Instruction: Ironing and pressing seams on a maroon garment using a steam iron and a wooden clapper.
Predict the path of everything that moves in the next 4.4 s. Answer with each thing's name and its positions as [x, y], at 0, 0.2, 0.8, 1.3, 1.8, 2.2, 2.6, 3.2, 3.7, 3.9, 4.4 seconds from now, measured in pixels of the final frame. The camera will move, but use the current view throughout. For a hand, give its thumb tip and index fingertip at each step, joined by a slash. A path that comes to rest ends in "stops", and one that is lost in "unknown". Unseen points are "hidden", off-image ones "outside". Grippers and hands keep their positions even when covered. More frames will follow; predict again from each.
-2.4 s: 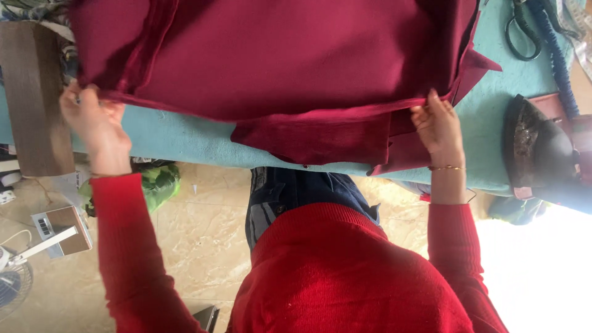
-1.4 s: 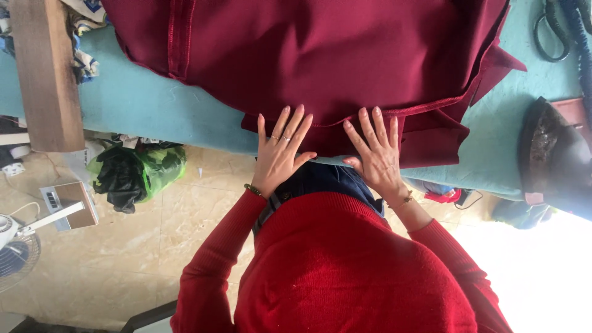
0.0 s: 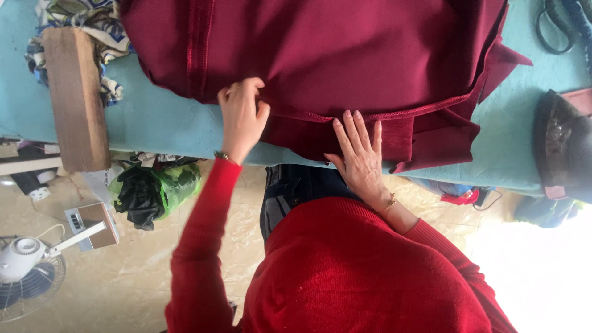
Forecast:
steam iron: [566, 148] [566, 148] [566, 148] [566, 148] [566, 148] [578, 153] [444, 136] [403, 140] [370, 142] [362, 140] [367, 143]
left hand: [262, 101]/[261, 85] [281, 124]/[269, 114] [336, 147]/[331, 120] [358, 154]/[353, 121] [357, 153]/[350, 120] [356, 151]/[349, 120] [354, 152]/[348, 121] [320, 142]/[316, 128] [292, 142]/[296, 131] [257, 140]/[261, 132] [95, 99]/[53, 100]
right hand: [322, 154]/[334, 120] [322, 153]/[334, 121] [357, 151]/[375, 119] [370, 150]/[381, 117] outside [588, 140]/outside [439, 149]/[445, 119] [403, 150]/[410, 122] [366, 148]/[378, 128] [359, 146]/[372, 128] [354, 160]/[372, 132]

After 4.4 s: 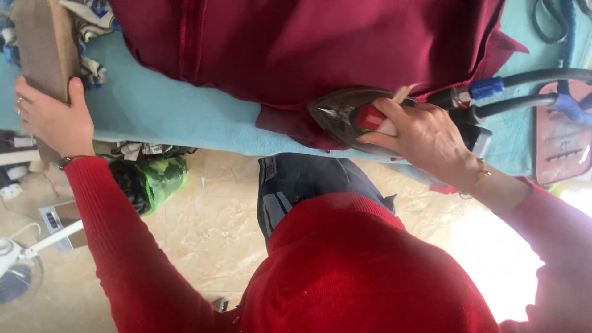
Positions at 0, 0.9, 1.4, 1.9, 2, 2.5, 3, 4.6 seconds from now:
maroon garment: [314, 57] [314, 57] [314, 57] [314, 57] [314, 57] [314, 57] [314, 57] [332, 46]
steam iron: [379, 120] [403, 124] [447, 127] [480, 132] [490, 135] [566, 135] stops
wooden clapper block: [48, 69] [43, 74] [230, 122] [313, 132] [312, 133] [324, 133] [403, 108] [62, 94]
left hand: [73, 78]/[23, 77] [69, 73]/[8, 62] [250, 158]/[206, 132] [333, 144]/[318, 108] [331, 145]/[318, 108] [345, 147]/[325, 110] [406, 127]/[441, 79] [142, 63]/[141, 63]
right hand: [363, 140]/[381, 110] [386, 131]/[407, 112] [438, 134]/[453, 104] [476, 135]/[492, 117] [489, 135]/[502, 120] outside outside [434, 83]/[439, 91]

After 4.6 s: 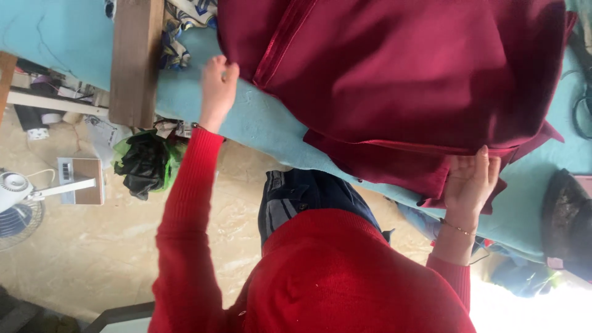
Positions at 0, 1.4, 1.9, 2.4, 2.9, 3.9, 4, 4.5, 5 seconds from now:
maroon garment: [393, 93] [404, 95] [400, 102] [404, 100] [406, 99] [409, 104] stops
steam iron: [571, 222] [571, 222] [571, 222] [571, 222] [571, 222] [580, 229] [564, 221] [479, 169] [460, 171]
left hand: [228, 62]/[225, 62] [301, 81]/[291, 69] [309, 107]/[290, 102] [398, 179]/[403, 144] [408, 174]/[405, 137] [419, 173]/[421, 140] [420, 172]/[422, 140] [418, 171]/[419, 140] [411, 166]/[400, 139]
right hand: [480, 150]/[482, 158] [532, 136]/[529, 150] [489, 154]/[485, 151] [419, 185]/[432, 148] [417, 173]/[428, 142] outside outside [491, 179]/[511, 158] [466, 181]/[488, 163]

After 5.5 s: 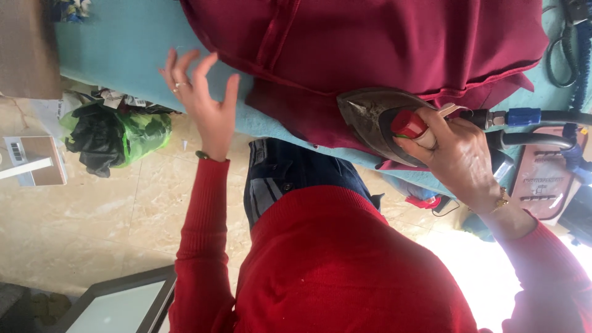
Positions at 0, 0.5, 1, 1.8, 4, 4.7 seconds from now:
steam iron: [409, 128] [372, 121] [360, 118] [449, 146] [458, 139] [542, 181]
wooden clapper block: [28, 44] [28, 44] [28, 44] [28, 12] outside [333, 111]
left hand: [237, 73]/[224, 60] [232, 55]/[223, 40] [125, 12]/[100, 0] [40, 31]/[1, 38] [37, 14]/[12, 27] [307, 143]/[310, 101]
right hand: [399, 138]/[420, 116] [365, 132]/[386, 108] [347, 120]/[371, 106] [445, 152]/[465, 140] [461, 141]/[484, 129] [573, 168]/[568, 172]

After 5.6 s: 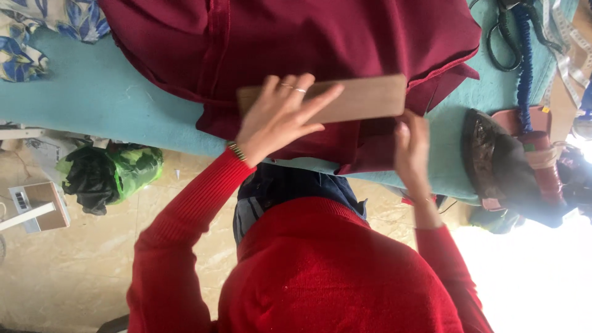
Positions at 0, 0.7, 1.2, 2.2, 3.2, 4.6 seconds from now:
maroon garment: [301, 57] [301, 61] [302, 57] [304, 69] [301, 63] [301, 63]
steam iron: [513, 166] [513, 166] [513, 166] [513, 166] [505, 162] [301, 126]
wooden clapper block: [322, 102] [21, 69] [18, 86] stops
left hand: [321, 128]/[340, 86] [54, 84]/outside [140, 79]/[151, 79] [201, 102]/[171, 88] [284, 141]/[269, 107] [188, 127]/[188, 98]
right hand: [402, 124]/[400, 108] [386, 88]/[379, 93] [390, 84]/[386, 96] [388, 98]/[425, 96] [527, 138]/[527, 136] [286, 136]/[304, 114]

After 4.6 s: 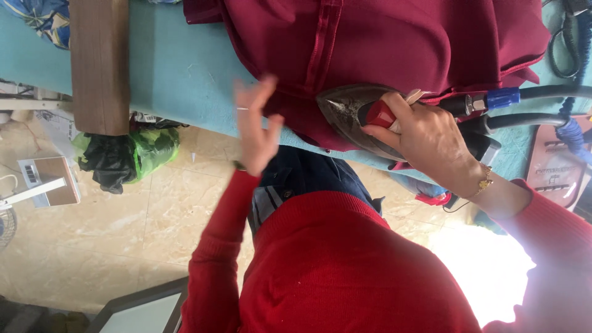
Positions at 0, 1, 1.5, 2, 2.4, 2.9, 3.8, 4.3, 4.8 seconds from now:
maroon garment: [379, 56] [379, 56] [379, 56] [379, 56] [379, 56] [379, 56] [379, 56] [366, 50] [366, 53]
steam iron: [388, 120] [422, 133] [468, 145] [559, 171] [569, 171] [569, 175] [556, 169] stops
wooden clapper block: [100, 60] [97, 44] [97, 44] [120, 39] [422, 121] [423, 109] [66, 16] [79, 22] [79, 22]
left hand: [270, 113]/[268, 83] [123, 43]/[71, 33] [117, 42]/[68, 30] [141, 59]/[87, 45] [409, 145]/[454, 99] [417, 133]/[446, 84] [99, 22]/outside [287, 106]/[294, 99] [304, 96]/[310, 92]
right hand: [368, 129]/[391, 109] [403, 138]/[426, 111] [464, 135]/[486, 122] [586, 142]/[569, 140] outside [575, 210]/outside [451, 133]/[466, 113] [433, 102]/[433, 78] [440, 100]/[444, 73]

